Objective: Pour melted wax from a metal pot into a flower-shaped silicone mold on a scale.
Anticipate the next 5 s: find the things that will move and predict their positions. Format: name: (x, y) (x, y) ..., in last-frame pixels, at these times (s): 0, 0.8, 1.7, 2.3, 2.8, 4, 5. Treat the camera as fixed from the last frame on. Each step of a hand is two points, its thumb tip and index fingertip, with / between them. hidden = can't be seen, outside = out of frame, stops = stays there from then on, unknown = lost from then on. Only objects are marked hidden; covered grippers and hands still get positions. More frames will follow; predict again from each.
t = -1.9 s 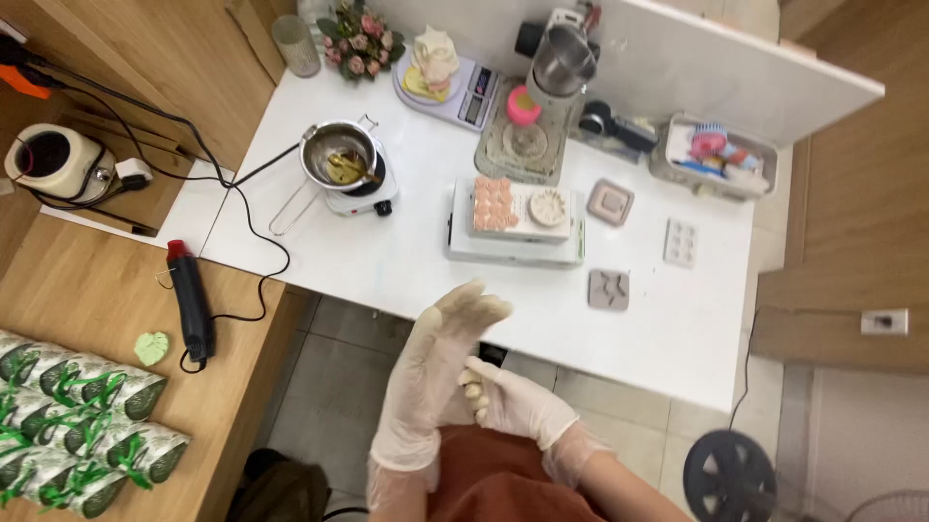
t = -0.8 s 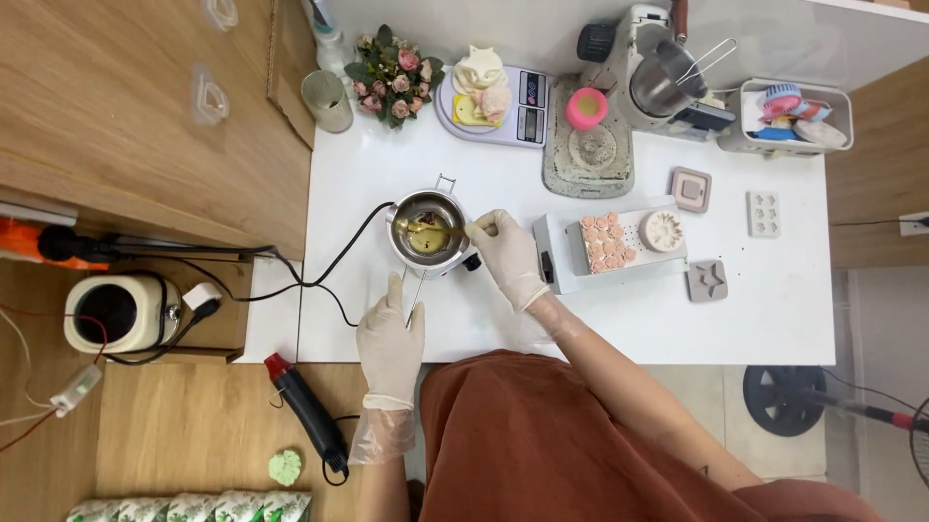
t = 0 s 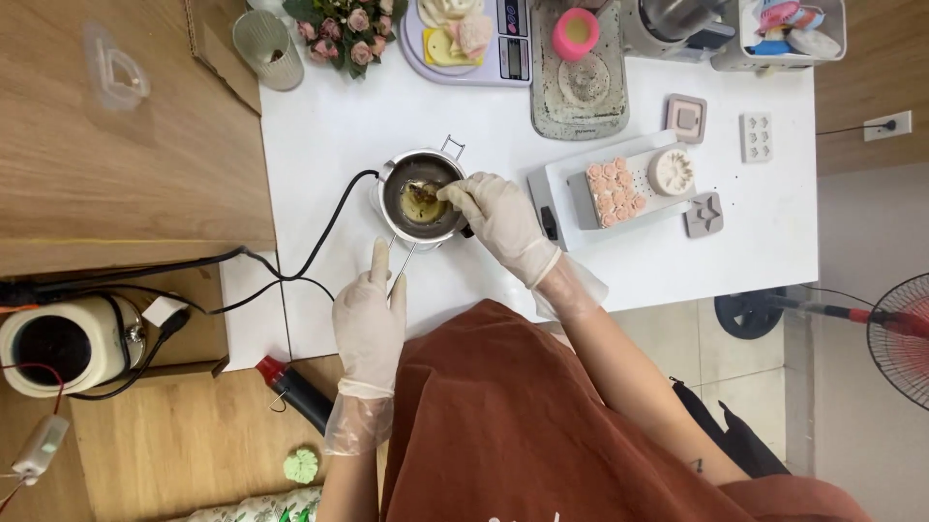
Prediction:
small gold spoon: (438, 193) (440, 150) (440, 141) (456, 155) (459, 175) (457, 192) (464, 164)
right hand: (451, 187)/(447, 184) (474, 174)/(454, 183) (466, 177)/(447, 181) (471, 182)/(454, 187) (469, 197)/(454, 203) (442, 242)/(436, 232) (473, 212)/(451, 214)

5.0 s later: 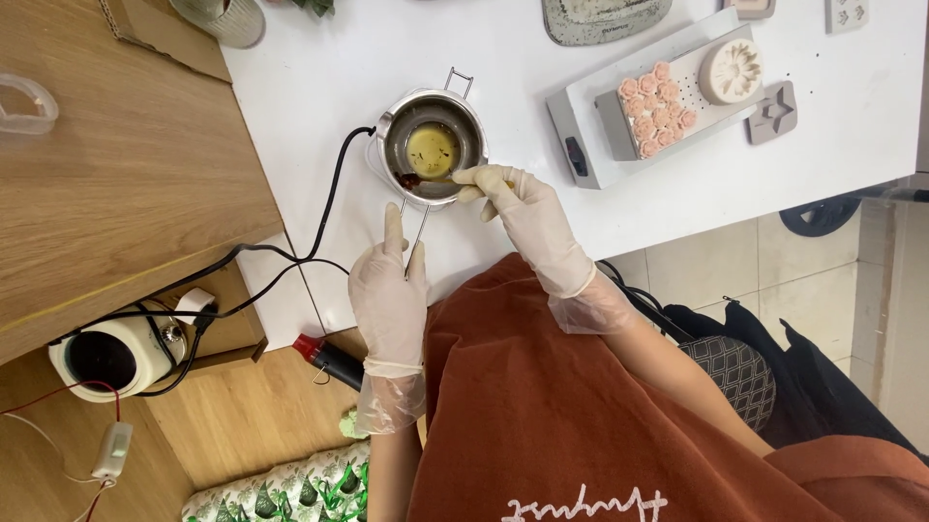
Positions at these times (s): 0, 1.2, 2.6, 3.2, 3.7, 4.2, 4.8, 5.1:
steel melting pot with wire handle: (433, 148) (437, 139) (456, 149) (455, 149) (458, 157) stops
small gold spoon: (447, 178) outside (471, 141) (484, 152) (496, 124) (498, 149) (489, 171) (494, 168)
left hand: (420, 250)/(390, 205) (418, 232)/(387, 188) (417, 230)/(400, 197) (412, 234)/(399, 198) stops
right hand: (482, 176)/(458, 179) outside (490, 154)/(472, 132) (499, 165)/(487, 152) (523, 123)/(505, 117) (525, 150)/(509, 144) (505, 184)/(491, 167) (514, 180)/(501, 165)

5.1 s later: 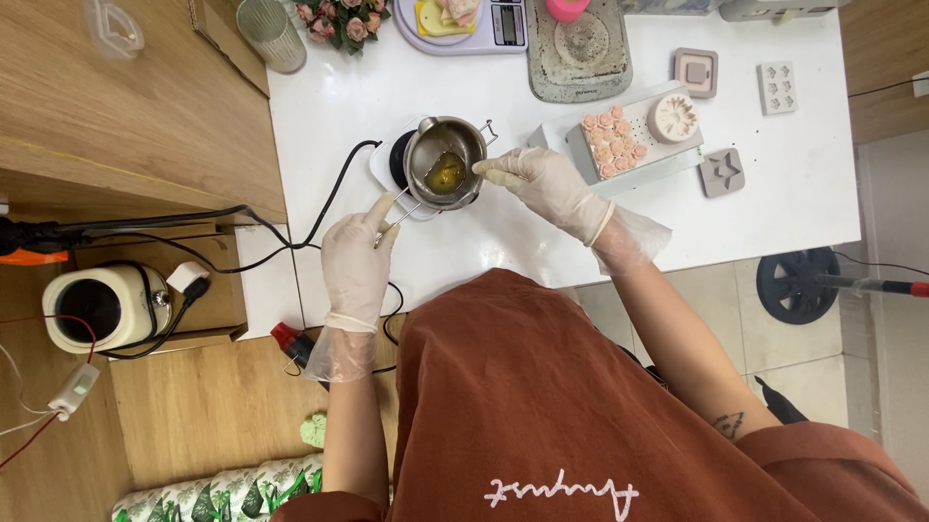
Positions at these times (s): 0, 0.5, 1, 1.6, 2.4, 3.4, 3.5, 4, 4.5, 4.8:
small gold spoon: (472, 170) (468, 178) (487, 155) (486, 165) (487, 178) (485, 188) (485, 189) (481, 198) stops
right hand: (487, 179)/(478, 170) (483, 187)/(472, 177) (507, 162)/(495, 155) (512, 163)/(498, 166) (513, 169)/(499, 176) (510, 177)/(494, 185) (511, 181)/(497, 187) (506, 207)/(493, 202) (499, 220)/(487, 214) (502, 200)/(485, 201)

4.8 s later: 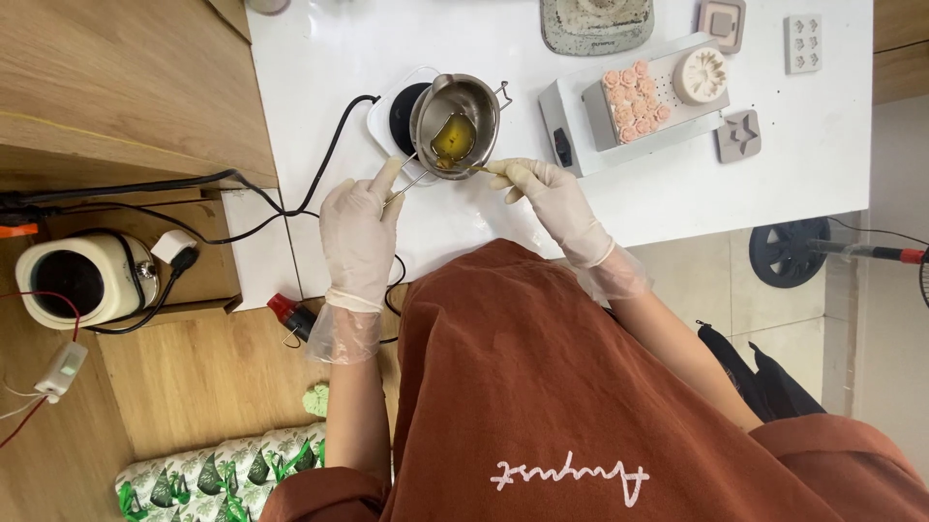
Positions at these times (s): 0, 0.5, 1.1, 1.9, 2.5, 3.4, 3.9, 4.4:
small gold spoon: (485, 168) (501, 150) (495, 157) (490, 164) (474, 183) (477, 172) (490, 156) (509, 139)
right hand: (509, 168)/(490, 169) (534, 145)/(512, 150) (525, 151)/(504, 157) (518, 159)/(497, 164) (487, 206)/(478, 195) (511, 173)/(489, 175) (526, 155)/(503, 156) (546, 140)/(524, 139)

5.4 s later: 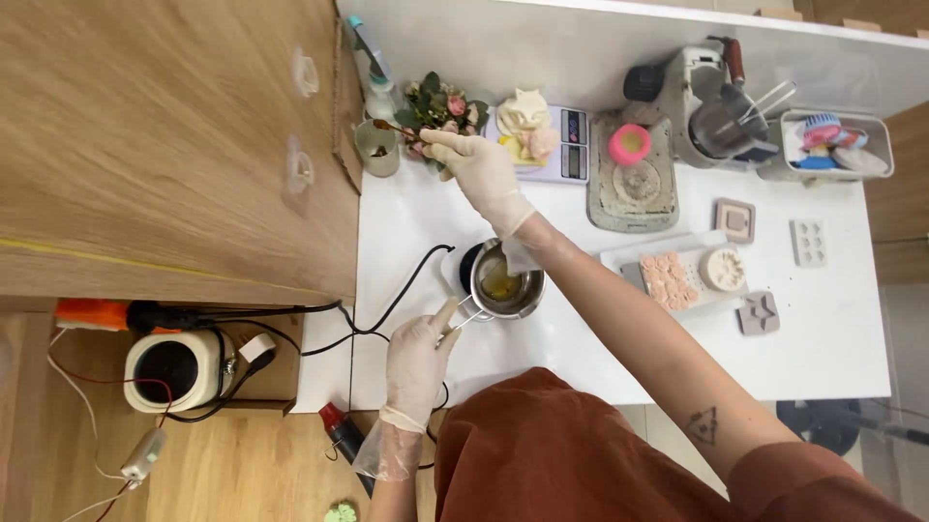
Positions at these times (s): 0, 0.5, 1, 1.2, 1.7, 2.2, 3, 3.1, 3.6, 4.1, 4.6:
small gold spoon: (414, 132) (400, 153) (428, 134) (405, 152) (399, 150) (481, 201) (519, 264) (513, 268) (530, 271) (555, 281) (555, 281)
right hand: (437, 150)/(425, 138) (414, 160)/(404, 147) (450, 145)/(438, 137) (418, 157)/(410, 140) (426, 161)/(403, 150) (511, 196)/(497, 183) (532, 286)/(526, 269) (521, 283)/(517, 263) (538, 273)/(532, 265) (570, 275)/(561, 270) (569, 274)/(560, 272)

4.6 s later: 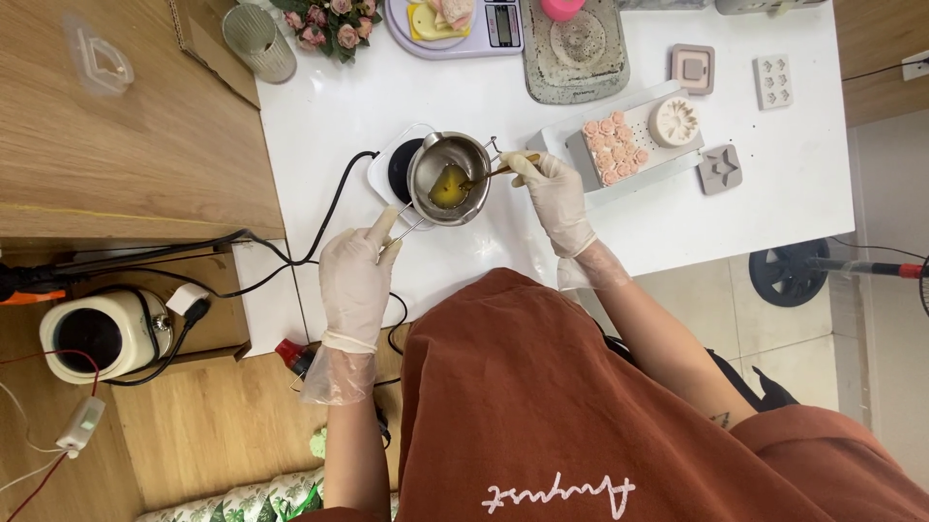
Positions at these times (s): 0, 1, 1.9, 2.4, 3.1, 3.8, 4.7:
right hand: (510, 159)/(503, 161) (510, 153)/(503, 162) (499, 154)/(492, 159) (498, 158)/(487, 161) (497, 158)/(486, 163) (501, 167)/(492, 172) (520, 180)/(511, 178)

